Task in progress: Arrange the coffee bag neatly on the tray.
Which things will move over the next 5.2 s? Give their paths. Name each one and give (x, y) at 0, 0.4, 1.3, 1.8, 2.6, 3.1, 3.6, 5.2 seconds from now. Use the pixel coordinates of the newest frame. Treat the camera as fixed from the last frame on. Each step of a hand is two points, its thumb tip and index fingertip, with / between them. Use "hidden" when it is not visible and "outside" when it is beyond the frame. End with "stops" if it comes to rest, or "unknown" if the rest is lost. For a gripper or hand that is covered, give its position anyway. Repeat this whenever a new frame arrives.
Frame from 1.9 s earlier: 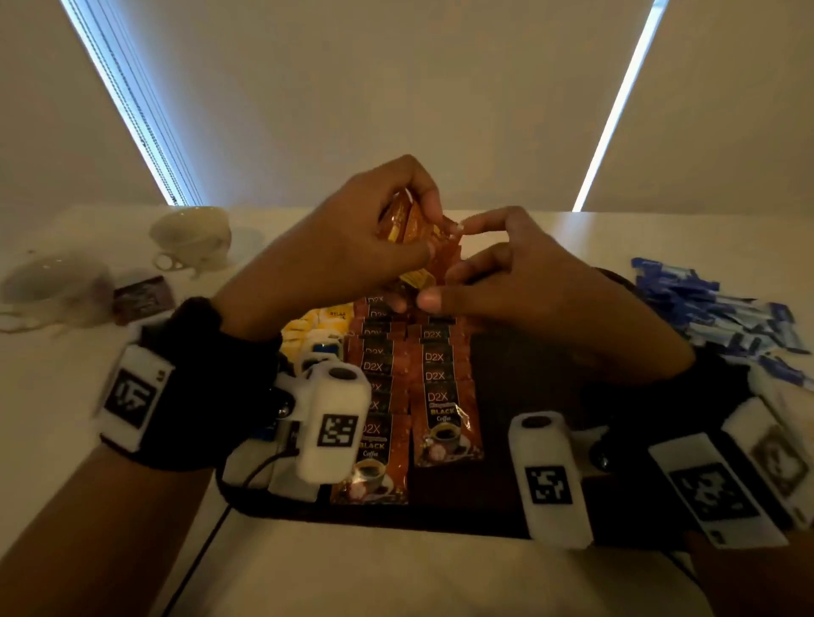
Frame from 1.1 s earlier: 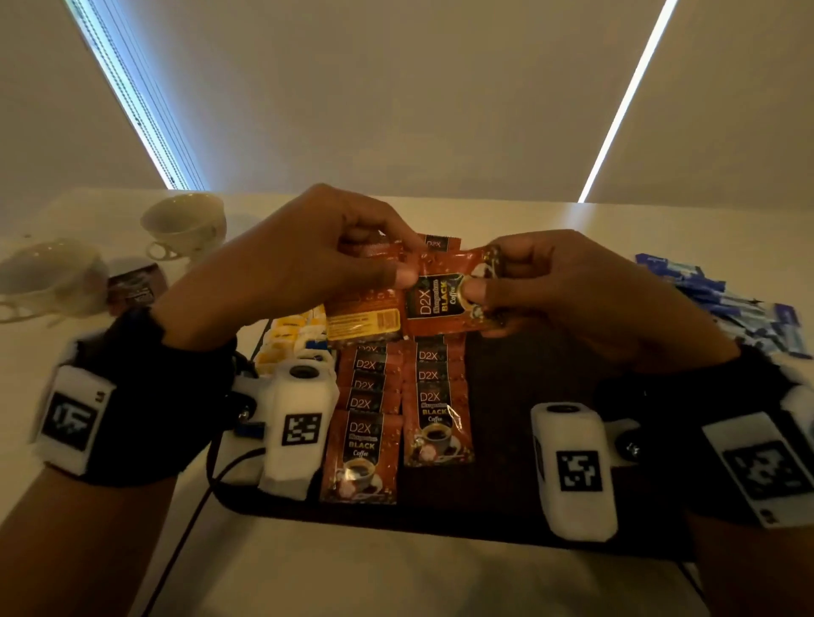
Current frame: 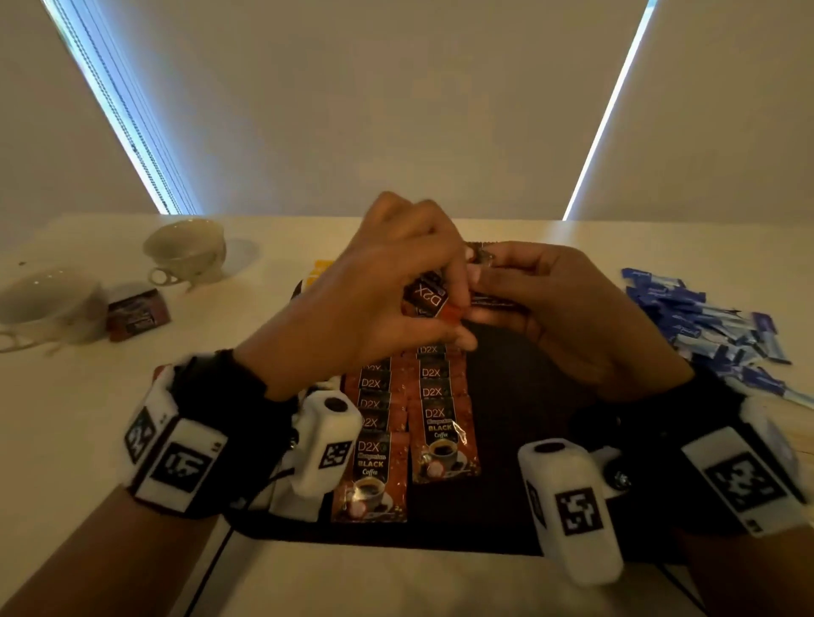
red D2X coffee sachet: (487, 274) (487, 260) (457, 387) (445, 437) (433, 444) (407, 451) (407, 451) hidden
red D2X coffee sachet: (430, 295) (439, 274) (439, 295) (362, 226) (376, 251) (388, 326) (461, 448) (447, 464)
left hand: (480, 348)/(467, 296) (425, 309)/(427, 251) (419, 256)/(429, 262) (327, 200)/(339, 190) (355, 223)/(362, 213) (380, 296)/(395, 285) (379, 341)/(399, 319) (194, 434)/(215, 358)
right hand: (479, 270)/(458, 268) (466, 272)/(462, 267) (453, 291)/(454, 292) (479, 432)/(474, 428) (452, 438)/(455, 374) (435, 383)/(451, 335) (484, 449)/(486, 453) (571, 608)/(579, 607)

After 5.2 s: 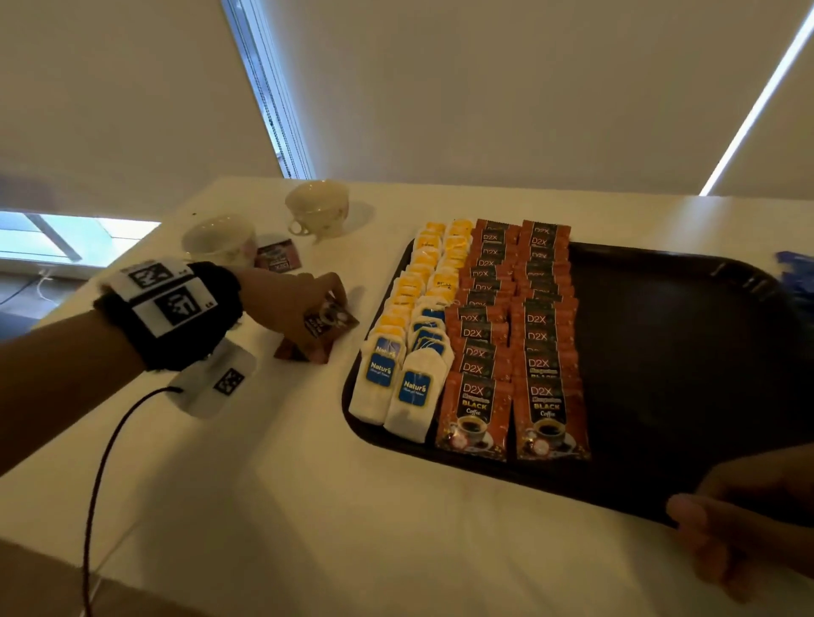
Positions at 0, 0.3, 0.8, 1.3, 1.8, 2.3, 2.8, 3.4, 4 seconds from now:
red D2X coffee sachet: (277, 257) hidden hidden hidden hidden (604, 126) (549, 267) (563, 399) (534, 425)
red D2X coffee sachet: (300, 350) (300, 350) (300, 350) (350, 331) (416, 306) (507, 271) (475, 301) (448, 237) (446, 238)
red D2X coffee sachet: (328, 319) hidden hidden hidden hidden (517, 212) (517, 229) (486, 167) (479, 171)

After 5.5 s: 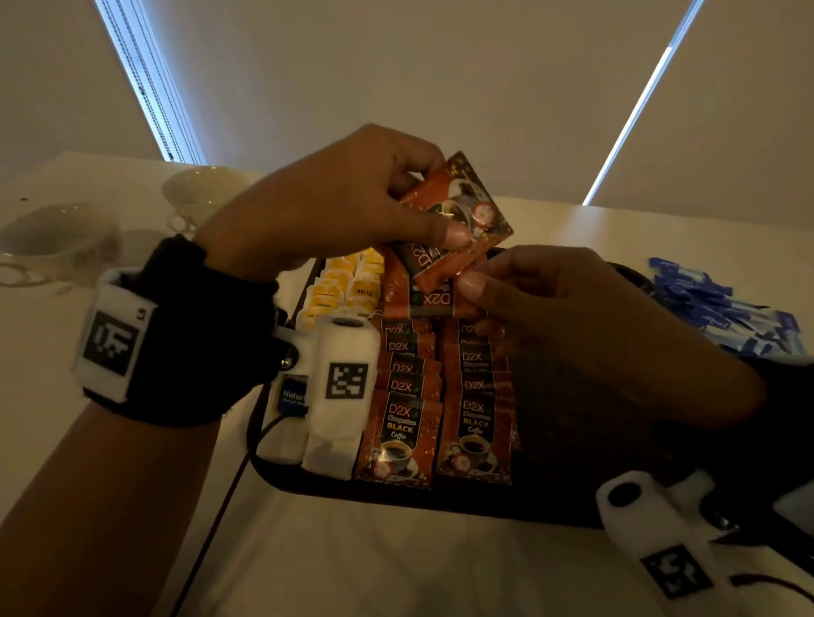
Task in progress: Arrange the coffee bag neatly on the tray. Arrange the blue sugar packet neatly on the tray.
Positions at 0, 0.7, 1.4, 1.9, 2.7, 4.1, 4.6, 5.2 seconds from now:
red D2X coffee sachet: (426, 293) (480, 330) (481, 446) (475, 448) (479, 452) hidden hidden hidden
red D2X coffee sachet: (452, 219) (446, 274) (420, 220) (424, 251) (434, 355) (479, 448) stops
left hand: (473, 234)/(466, 213) (468, 295)/(469, 286) (445, 232)/(457, 212) (448, 267)/(456, 243) (484, 327)/(504, 299) (443, 263)/(447, 220) (438, 249)/(450, 215) (438, 265)/(449, 236)
right hand: (474, 286)/(451, 289) (499, 270)/(490, 265) (491, 417)/(491, 407) (459, 413)/(473, 380) (486, 344)/(480, 348) (531, 373)/(537, 364) (714, 345)/(684, 287) (714, 330)/(725, 321)

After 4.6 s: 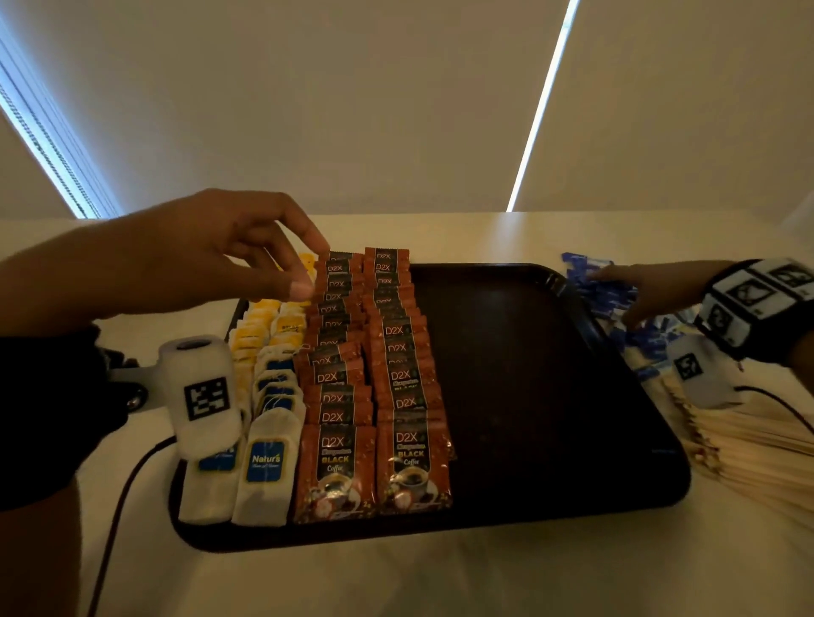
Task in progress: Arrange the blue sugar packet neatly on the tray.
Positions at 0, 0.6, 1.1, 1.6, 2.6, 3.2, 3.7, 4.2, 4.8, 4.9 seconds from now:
bunch of blue sugar packets: (613, 295) (618, 287) (671, 237) (626, 206) (689, 171) (685, 171) (684, 173) (676, 174) (669, 177) (666, 178)
left hand: (305, 292)/(338, 251) (325, 301)/(345, 268) (343, 292)/(346, 272) (340, 286)/(348, 269) (445, 406)/(473, 350) (430, 401)/(451, 336) (453, 399)/(449, 357) (444, 456)/(449, 402) (389, 379)/(344, 275) (377, 357)/(321, 280)
right hand: (621, 327)/(591, 277) (621, 313)/(629, 303) (665, 259)/(679, 259) (604, 176)/(606, 195) (678, 132)/(694, 153) (670, 133)/(685, 150) (670, 138)/(688, 151) (660, 140)/(675, 156) (655, 137)/(678, 150) (651, 135)/(674, 148)

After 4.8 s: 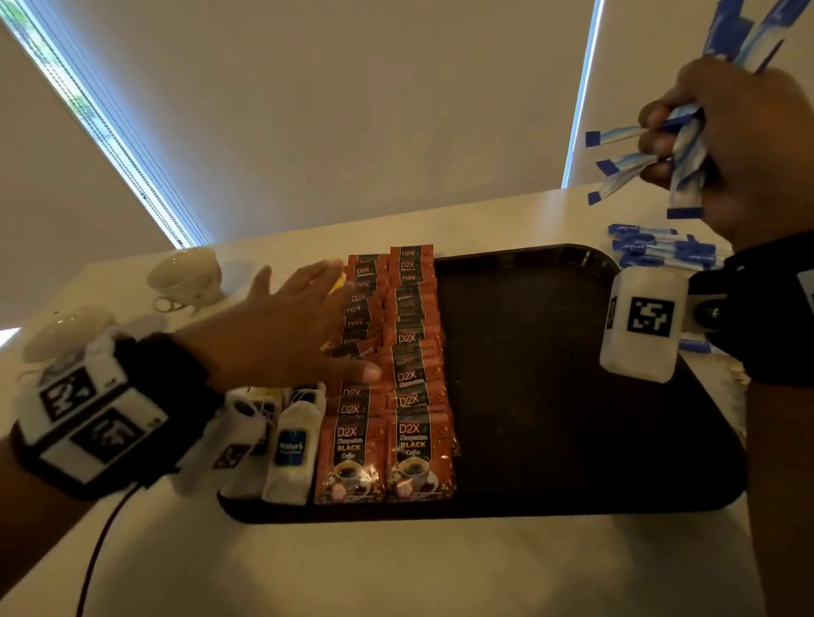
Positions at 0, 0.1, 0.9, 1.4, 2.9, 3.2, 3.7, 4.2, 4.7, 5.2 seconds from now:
bunch of blue sugar packets: (688, 130) (684, 131) (694, 127) (672, 137) (483, 211) (473, 222) (481, 218) (470, 233) (450, 263) (458, 279)
pair of blue sugar packets: hidden hidden hidden hidden hidden hidden (400, 245) (396, 208) (408, 262) (414, 272)
left hand: (383, 374)/(359, 277) (375, 353)/(344, 284) (427, 323)/(413, 272) (420, 332)/(429, 274) (478, 256)/(470, 204) (453, 254)/(463, 269) (392, 253)/(402, 267) (382, 232)/(386, 243) (413, 227)/(406, 234) (407, 245)/(408, 231)
right hand: (667, 87)/(691, 97) (662, 85)/(685, 95) (671, 88)/(686, 101) (649, 95)/(664, 111) (449, 189)/(450, 209) (443, 184)/(441, 215) (446, 200)/(446, 191) (429, 214)/(410, 224) (403, 260)/(405, 268) (401, 273)/(414, 293)

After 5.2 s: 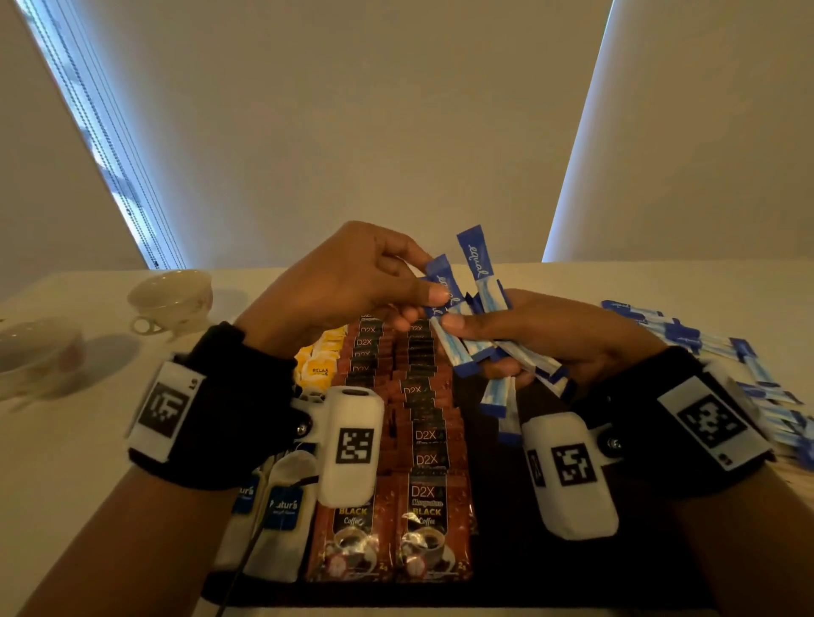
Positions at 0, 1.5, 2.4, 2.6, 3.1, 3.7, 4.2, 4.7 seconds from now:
bunch of blue sugar packets: (496, 331) (511, 288) (564, 288) (561, 314) (522, 305) (545, 275) (479, 306) (534, 277)
pair of blue sugar packets: (454, 318) (422, 262) (478, 290) (498, 329) (469, 326) stops
left hand: (446, 290)/(443, 277) (395, 227)/(392, 235) (389, 211)/(388, 210) (377, 199)/(376, 196) (375, 200)/(375, 198) (388, 220)/(388, 223) (436, 243)/(438, 270) (422, 261)/(436, 266)
right hand: (436, 318)/(447, 340) (454, 281)/(463, 290) (517, 293)/(526, 297) (529, 334)/(547, 335) (498, 332)/(516, 331) (506, 257)/(504, 275) (426, 276)/(435, 321) (479, 239)/(455, 268)

